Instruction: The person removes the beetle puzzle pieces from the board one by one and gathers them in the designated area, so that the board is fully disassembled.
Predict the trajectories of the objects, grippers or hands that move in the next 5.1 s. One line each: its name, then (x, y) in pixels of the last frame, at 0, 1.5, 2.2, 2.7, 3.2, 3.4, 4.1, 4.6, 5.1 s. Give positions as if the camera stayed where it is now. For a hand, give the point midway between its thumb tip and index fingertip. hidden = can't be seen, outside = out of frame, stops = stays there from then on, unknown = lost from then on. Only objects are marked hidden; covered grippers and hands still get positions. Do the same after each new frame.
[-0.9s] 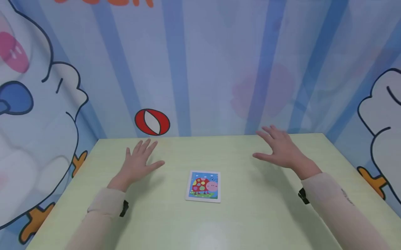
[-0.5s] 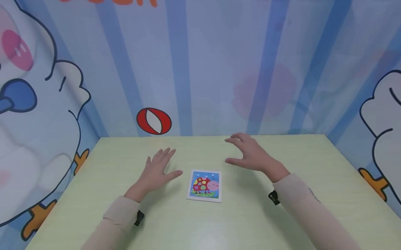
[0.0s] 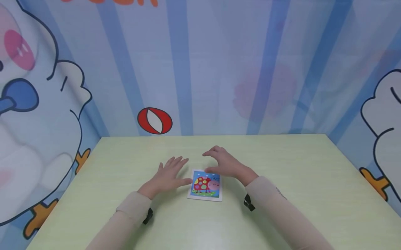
blue corner puzzle piece with red and yellow patch: (198, 176) (198, 177) (197, 177) (197, 177) (197, 176) (197, 175) (197, 175) (209, 166) (227, 157)
left hand: (191, 166) (194, 174) stops
right hand: (203, 160) (195, 173) (195, 173) (196, 172) (196, 172) (196, 172) (197, 169) (209, 159) (226, 152)

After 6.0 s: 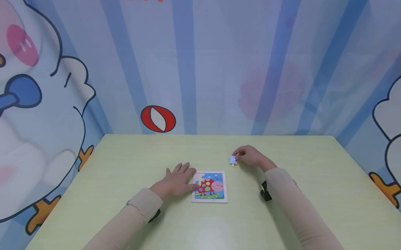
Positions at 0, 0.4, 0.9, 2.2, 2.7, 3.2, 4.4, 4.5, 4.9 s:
right hand: (232, 154) (231, 154) (231, 154) (204, 169) (202, 173) stops

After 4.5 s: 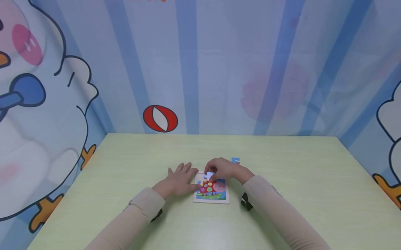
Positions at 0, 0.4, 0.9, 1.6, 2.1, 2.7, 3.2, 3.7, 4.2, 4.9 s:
blue edge puzzle piece with two side tabs: (211, 176) (211, 176) (210, 176) (211, 175) (219, 168) (247, 158) (249, 159) stops
right hand: (206, 173) (206, 174) (206, 173) (208, 170) (218, 162) (242, 153) (245, 153) (243, 155) (243, 156) (239, 150)

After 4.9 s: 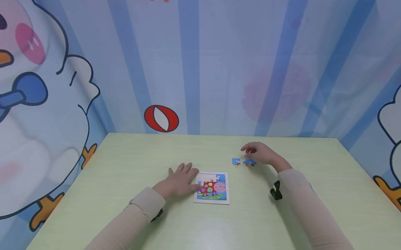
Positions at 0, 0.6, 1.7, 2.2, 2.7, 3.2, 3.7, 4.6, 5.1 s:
blue sky corner puzzle piece: (221, 178) (221, 178) (221, 179) (222, 179) (221, 178) (221, 177) (222, 175) (262, 157) (265, 161)
right hand: (239, 151) (224, 157) (216, 177) (216, 178) (216, 178) (217, 173) (220, 168) (255, 151) (259, 155)

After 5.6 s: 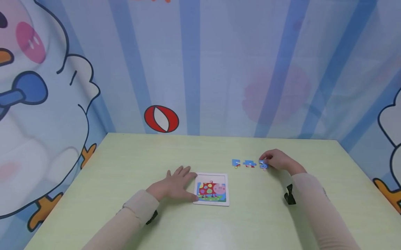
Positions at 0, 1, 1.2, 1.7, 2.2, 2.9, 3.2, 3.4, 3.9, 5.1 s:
blue and red spotted edge puzzle piece: (202, 187) (202, 187) (202, 187) (202, 187) (202, 187) (201, 187) (201, 187) (201, 186) (201, 185) (234, 174)
right hand: (257, 158) (243, 150) (234, 152) (210, 166) (200, 177) (200, 182) (200, 182) (200, 181) (201, 178) (231, 167)

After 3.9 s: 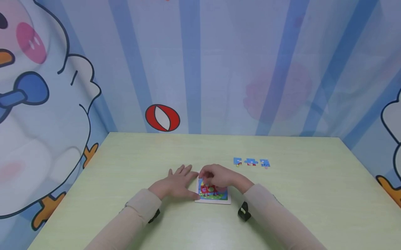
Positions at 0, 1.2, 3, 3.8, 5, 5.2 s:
blue and red spotted edge puzzle piece: (202, 183) (236, 172) (240, 177) hidden hidden hidden
right hand: (202, 176) (232, 165) (222, 166) (210, 181) stops

